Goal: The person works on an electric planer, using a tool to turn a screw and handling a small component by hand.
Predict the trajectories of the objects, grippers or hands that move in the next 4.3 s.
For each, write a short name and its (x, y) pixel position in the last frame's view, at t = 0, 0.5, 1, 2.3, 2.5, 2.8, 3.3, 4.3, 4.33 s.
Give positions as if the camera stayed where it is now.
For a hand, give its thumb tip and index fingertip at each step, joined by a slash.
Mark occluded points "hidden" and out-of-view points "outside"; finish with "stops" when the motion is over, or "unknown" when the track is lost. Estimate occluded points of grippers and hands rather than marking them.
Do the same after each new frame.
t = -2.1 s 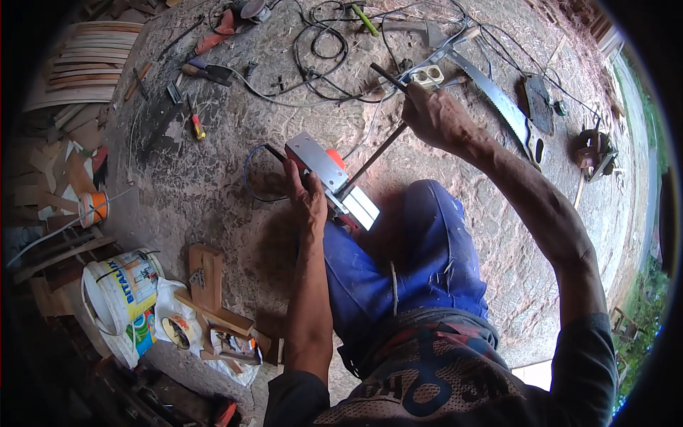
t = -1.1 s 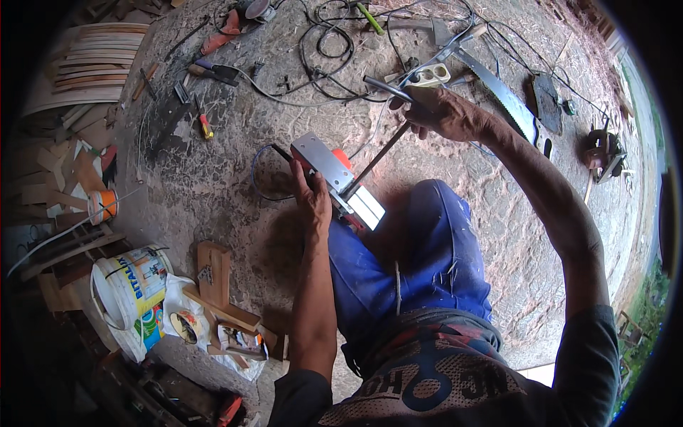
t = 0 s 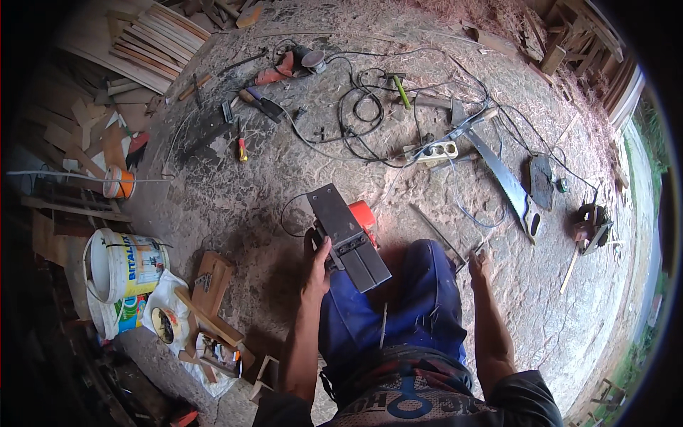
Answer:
red electric planer with metal sole: (347, 235) (345, 280) (313, 283) (320, 274) (322, 270) (311, 271) stops
left hand: (325, 241)/(324, 232) (302, 280)/(325, 270) (275, 295)/(301, 279) (286, 269)/(286, 262) (288, 265)/(286, 258) (278, 262)/(276, 259) stops
right hand: (469, 248)/(475, 247) (354, 244)/(347, 247) (323, 246)/(322, 249) (333, 255)/(328, 255) (335, 250)/(329, 250) (322, 247)/(317, 249) (320, 248)/(318, 251) (323, 242)/(319, 245) (324, 241)/(318, 244)

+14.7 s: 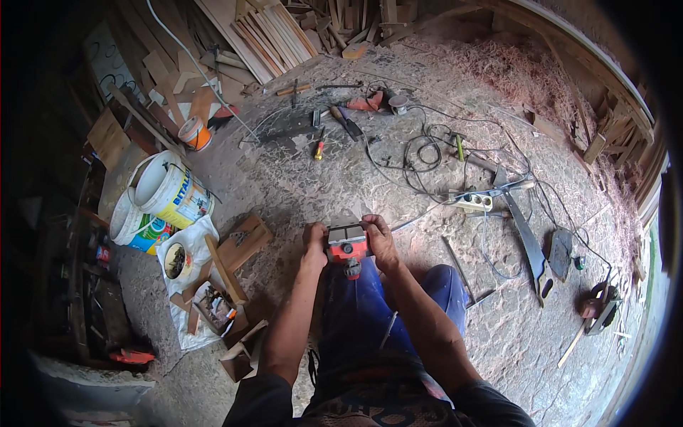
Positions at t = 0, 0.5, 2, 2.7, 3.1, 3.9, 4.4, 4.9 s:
red electric planer with metal sole: (347, 244) (350, 243) (389, 219) (392, 235) stops
T-handle socket wrench: (459, 269) (459, 269) (454, 268) (467, 249) (443, 249) (434, 247) (435, 245) (437, 241)
left hand: (324, 227)/(321, 231) (325, 225)/(324, 229) (380, 217)/(373, 208) (382, 238)/(371, 218) (381, 242)/(378, 215) stops
right hand: (364, 223)/(362, 221) (364, 222)/(364, 220) (470, 301)/(471, 297) (478, 294)/(479, 270) (467, 290)/(457, 268) (457, 288)/(448, 268) (459, 283)/(449, 265) (458, 271)/(452, 259)

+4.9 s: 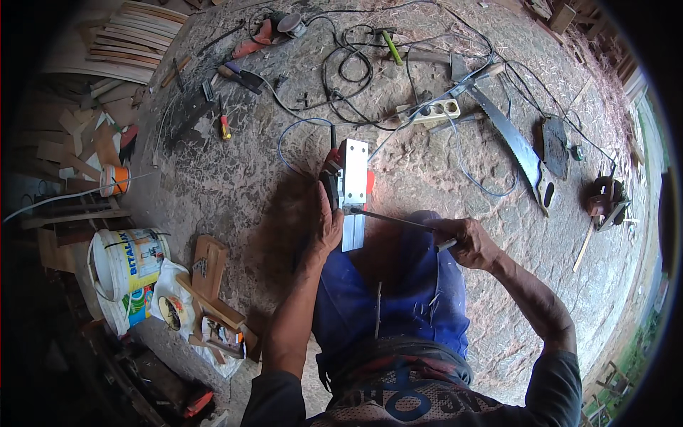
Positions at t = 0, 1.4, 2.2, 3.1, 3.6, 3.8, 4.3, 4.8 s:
left hand: (338, 209)/(318, 183) (350, 216)/(317, 183) (341, 201)/(317, 182) stops
right hand: (441, 241)/(429, 224) (436, 240)/(424, 224) (450, 256)/(433, 237) (442, 230)/(438, 219) (448, 225)/(444, 220) (441, 251)/(432, 237) (442, 263)/(427, 244) (437, 239)/(432, 231)

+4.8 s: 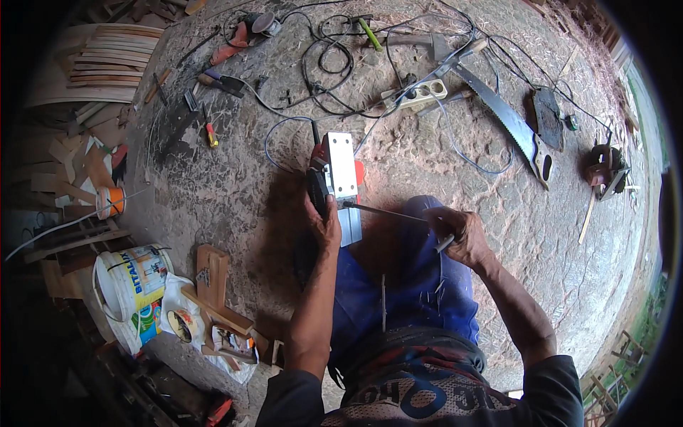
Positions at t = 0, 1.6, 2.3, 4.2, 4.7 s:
red electric planer with metal sole: (339, 187) (338, 186) (337, 186) (334, 186) (319, 229)
T-handle socket wrench: (396, 215) (393, 212) (394, 214) (220, 224) (220, 224)
left hand: (331, 197)/(309, 187) (328, 194)/(308, 189) (328, 196)/(306, 188) (322, 195)/(317, 189) (231, 292)/(251, 209)
right hand: (436, 225)/(430, 216) (444, 235)/(425, 219) (445, 235)/(422, 220) (331, 183)/(334, 158) (360, 164)/(354, 157)

